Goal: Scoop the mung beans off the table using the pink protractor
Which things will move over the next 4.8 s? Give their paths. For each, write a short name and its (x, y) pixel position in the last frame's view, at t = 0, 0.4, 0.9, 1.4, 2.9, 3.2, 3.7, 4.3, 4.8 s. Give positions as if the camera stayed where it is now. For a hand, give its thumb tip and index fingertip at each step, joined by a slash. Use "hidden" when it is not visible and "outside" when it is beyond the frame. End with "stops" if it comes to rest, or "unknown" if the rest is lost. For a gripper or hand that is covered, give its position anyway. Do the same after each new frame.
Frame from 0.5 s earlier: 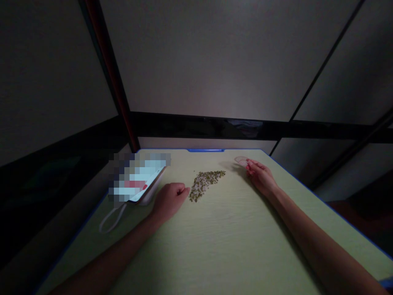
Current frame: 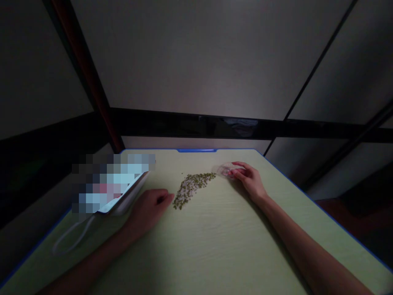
pink transparent protractor: (226, 170) (226, 171) (225, 173) (223, 173) (211, 181) (206, 185) (199, 191) (192, 196) (189, 199)
right hand: (231, 170)/(232, 164) (230, 173)/(231, 168) (228, 174)/(229, 169) (225, 176)/(227, 171) (211, 184)/(212, 180) (209, 187)/(210, 183) (202, 194)/(202, 187) (194, 198)/(194, 192) (193, 201)/(192, 195)

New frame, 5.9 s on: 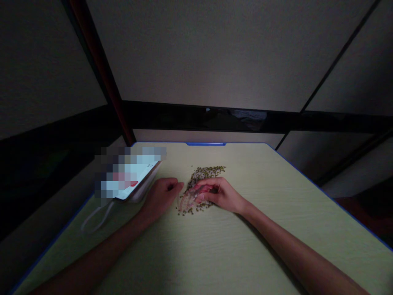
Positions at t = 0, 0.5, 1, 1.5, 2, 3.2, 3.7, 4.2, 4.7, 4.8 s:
pink transparent protractor: (191, 198) (205, 198) (221, 196) (230, 176) (230, 185) (247, 189) (243, 191) (245, 195) (242, 190) (241, 190)
right hand: (195, 199)/(192, 193) (209, 198)/(206, 193) (226, 195)/(221, 190) (235, 177)/(232, 171) (237, 187)/(233, 179) (252, 189)/(249, 183) (250, 191)/(245, 185) (251, 196)/(246, 189) (250, 191)/(246, 185) (249, 192)/(245, 186)

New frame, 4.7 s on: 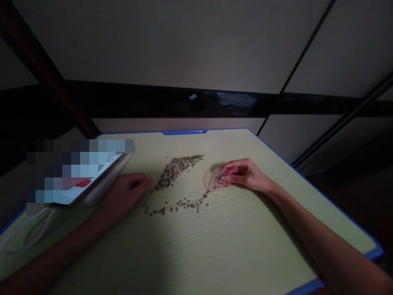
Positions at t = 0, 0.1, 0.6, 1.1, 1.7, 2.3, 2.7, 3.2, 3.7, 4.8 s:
pink transparent protractor: (217, 180) (216, 180) (216, 185) (215, 184) (213, 182) (212, 181) (209, 179) (213, 185) (213, 188) (206, 186)
right hand: (224, 181)/(221, 175) (223, 181)/(220, 175) (223, 185)/(219, 179) (222, 185)/(218, 179) (220, 183)/(216, 176) (219, 181)/(216, 174) (215, 182)/(212, 174) (220, 185)/(216, 179) (220, 187)/(216, 181) (213, 185)/(209, 179)

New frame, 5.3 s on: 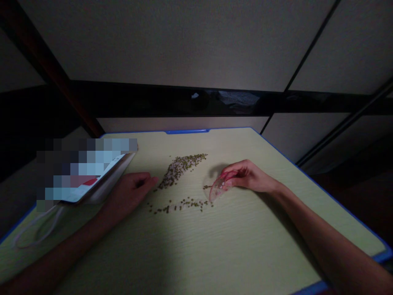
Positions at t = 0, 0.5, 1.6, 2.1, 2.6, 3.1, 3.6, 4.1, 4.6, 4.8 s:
right hand: (225, 186)/(220, 181) (228, 188)/(223, 182) (227, 191)/(220, 183) (225, 184)/(219, 177) (222, 187)/(217, 179) (223, 190)/(217, 184) (226, 195)/(219, 189) (226, 189)/(219, 182) (223, 192)/(218, 184) (223, 192)/(217, 185)

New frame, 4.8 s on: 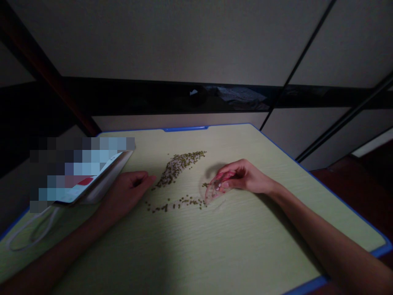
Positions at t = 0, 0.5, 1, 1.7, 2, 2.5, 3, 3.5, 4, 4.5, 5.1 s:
pink transparent protractor: (214, 191) (215, 191) (212, 190) (207, 182) (202, 183) (209, 187) (212, 192) (211, 197) (209, 186) (211, 197) (210, 189)
right hand: (222, 189)/(216, 182) (222, 190)/(215, 183) (220, 190)/(213, 182) (214, 183)/(210, 177) (208, 186)/(204, 179) (217, 188)/(210, 181) (219, 191)/(213, 183) (218, 195)/(211, 187) (217, 187)/(212, 180) (219, 196)/(212, 189) (218, 189)/(212, 182)

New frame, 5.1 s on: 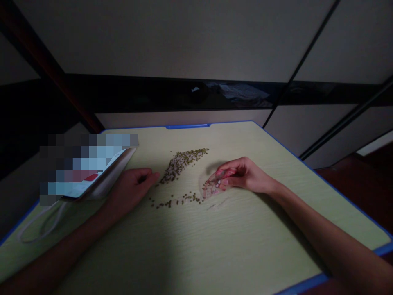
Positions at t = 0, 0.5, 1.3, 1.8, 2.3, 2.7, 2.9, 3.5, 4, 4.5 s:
pink transparent protractor: (213, 185) (209, 182) (208, 184) (214, 191) (215, 192) (212, 191) (212, 188) (210, 187) (210, 194) (209, 186)
right hand: (221, 186)/(216, 179) (217, 182)/(212, 176) (216, 184)/(212, 178) (222, 189)/(216, 182) (222, 188)/(216, 181) (220, 190)/(213, 182) (220, 187)/(214, 180) (218, 187)/(213, 180) (218, 193)/(212, 185) (216, 186)/(211, 180)

